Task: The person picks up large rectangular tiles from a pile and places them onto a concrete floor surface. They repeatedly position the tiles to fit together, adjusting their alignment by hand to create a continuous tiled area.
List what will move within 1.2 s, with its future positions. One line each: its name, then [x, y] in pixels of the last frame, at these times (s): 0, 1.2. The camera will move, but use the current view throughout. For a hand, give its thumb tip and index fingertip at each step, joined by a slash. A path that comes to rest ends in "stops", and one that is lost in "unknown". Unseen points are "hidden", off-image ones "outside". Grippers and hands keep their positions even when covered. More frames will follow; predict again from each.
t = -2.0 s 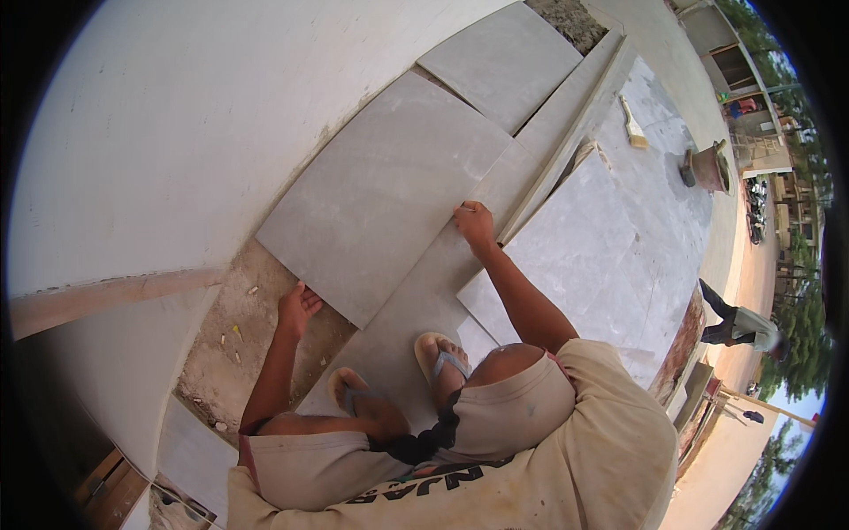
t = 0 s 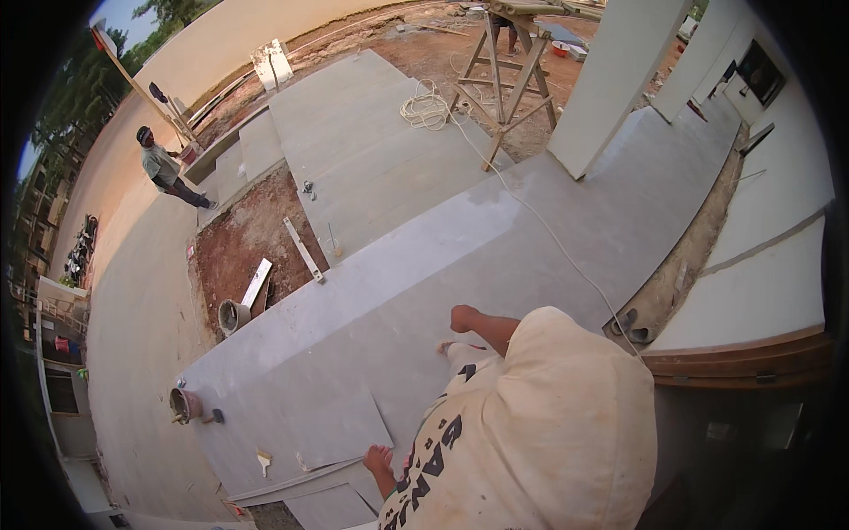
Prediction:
left hand: [377, 449]/[380, 449] outside/[201, 514]
right hand: [456, 325]/[459, 322] [475, 323]/[479, 319]

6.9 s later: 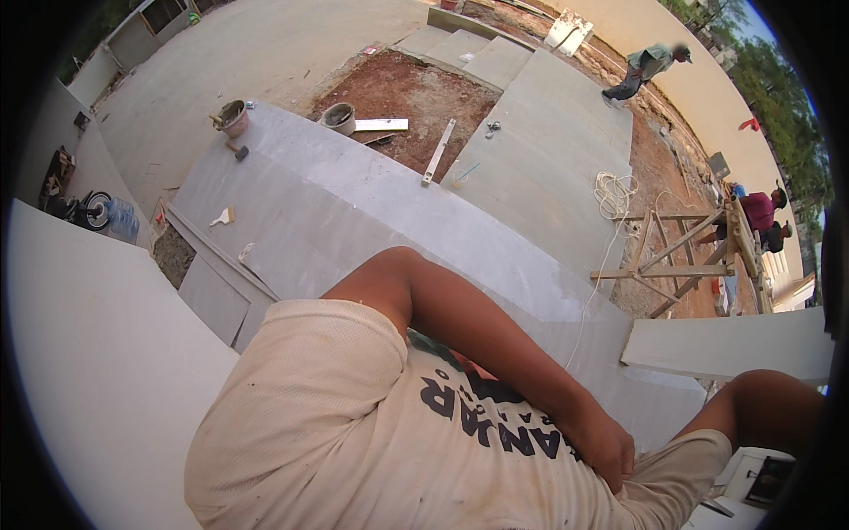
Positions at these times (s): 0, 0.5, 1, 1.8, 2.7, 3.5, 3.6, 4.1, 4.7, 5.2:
large gray rectangular tile: [288, 266] [288, 266] [288, 266] [288, 266] [288, 266] [298, 269] [297, 271] [304, 302] [320, 359] [344, 389]
left hand: [611, 499]/[595, 488] [664, 400]/[644, 405] [589, 371]/[583, 367] [370, 389]/[365, 389] [349, 292]/[356, 291] [327, 304]/[332, 311] [326, 306]/[330, 312] [324, 342]/[328, 346] [358, 405]/[361, 405] [383, 427]/[386, 425]

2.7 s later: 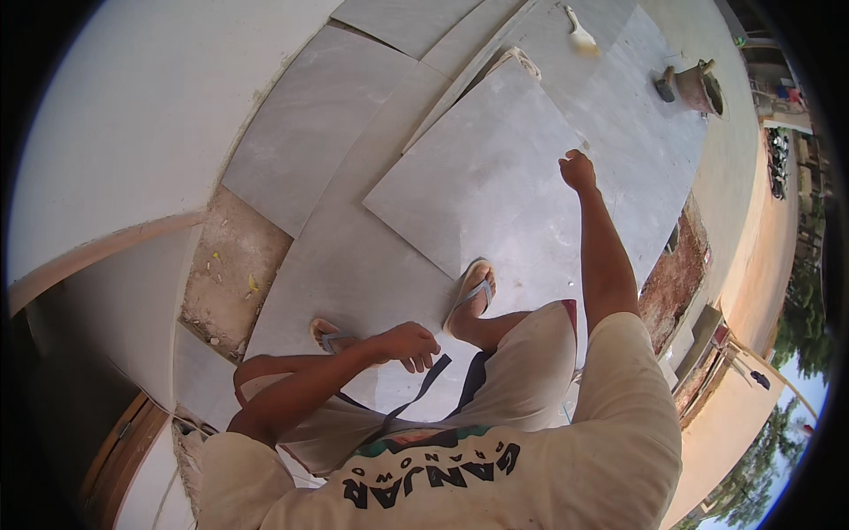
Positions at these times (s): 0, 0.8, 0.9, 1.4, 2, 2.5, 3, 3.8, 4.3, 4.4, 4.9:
large gray rectangular tile: [478, 175] [481, 168] [477, 166] [416, 198] [294, 233] [255, 260] [249, 261] [247, 257] [248, 269] [250, 260] [244, 264]
left hand: [436, 346]/[436, 352] [409, 232]/[396, 234] [406, 230]/[393, 232] [328, 248]/[322, 247] [227, 304]/[230, 303] [214, 311]/[219, 310] [220, 316]/[220, 317] [218, 316]/[218, 311] [220, 332]/[222, 329] [221, 319]/[223, 318] [218, 318]/[220, 318]
right hand: [562, 161]/[569, 155] [548, 96]/[557, 106] [553, 97]/[561, 109] [546, 116]/[547, 124] [380, 125]/[393, 119] [277, 174]/[294, 163] [262, 180]/[277, 171] [263, 181]/[275, 170] [269, 190]/[278, 186] [272, 181]/[282, 179] [270, 186]/[276, 185]

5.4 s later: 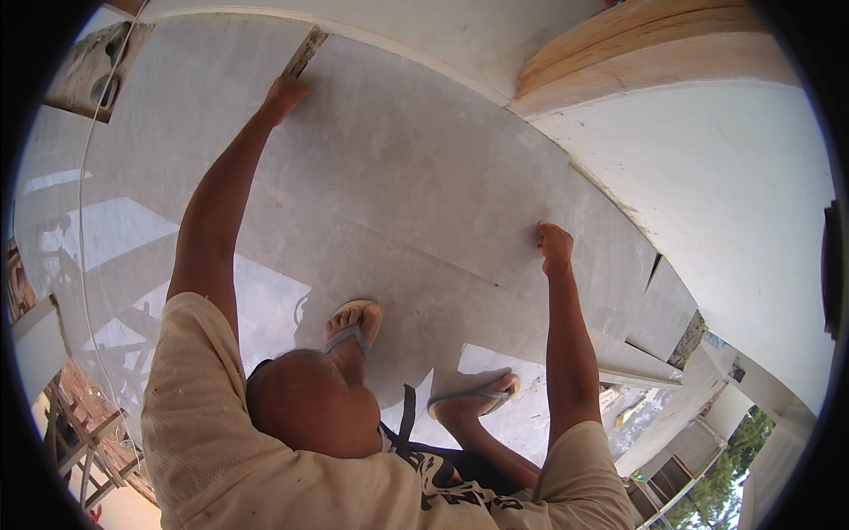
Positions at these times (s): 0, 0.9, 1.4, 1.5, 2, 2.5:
large gray rectangular tile: [418, 159] [410, 156] [401, 156] [408, 154] [412, 151] [400, 152]
left hand: [287, 93]/[290, 96] [291, 97]/[291, 94] [283, 110]/[277, 104] [287, 119]/[282, 114] [274, 133]/[278, 132] [271, 133]/[271, 132]
right hand: [541, 223]/[542, 232] [540, 218]/[538, 222] [537, 215]/[536, 220] [540, 216]/[540, 219] [543, 212]/[541, 216] [536, 216]/[531, 218]

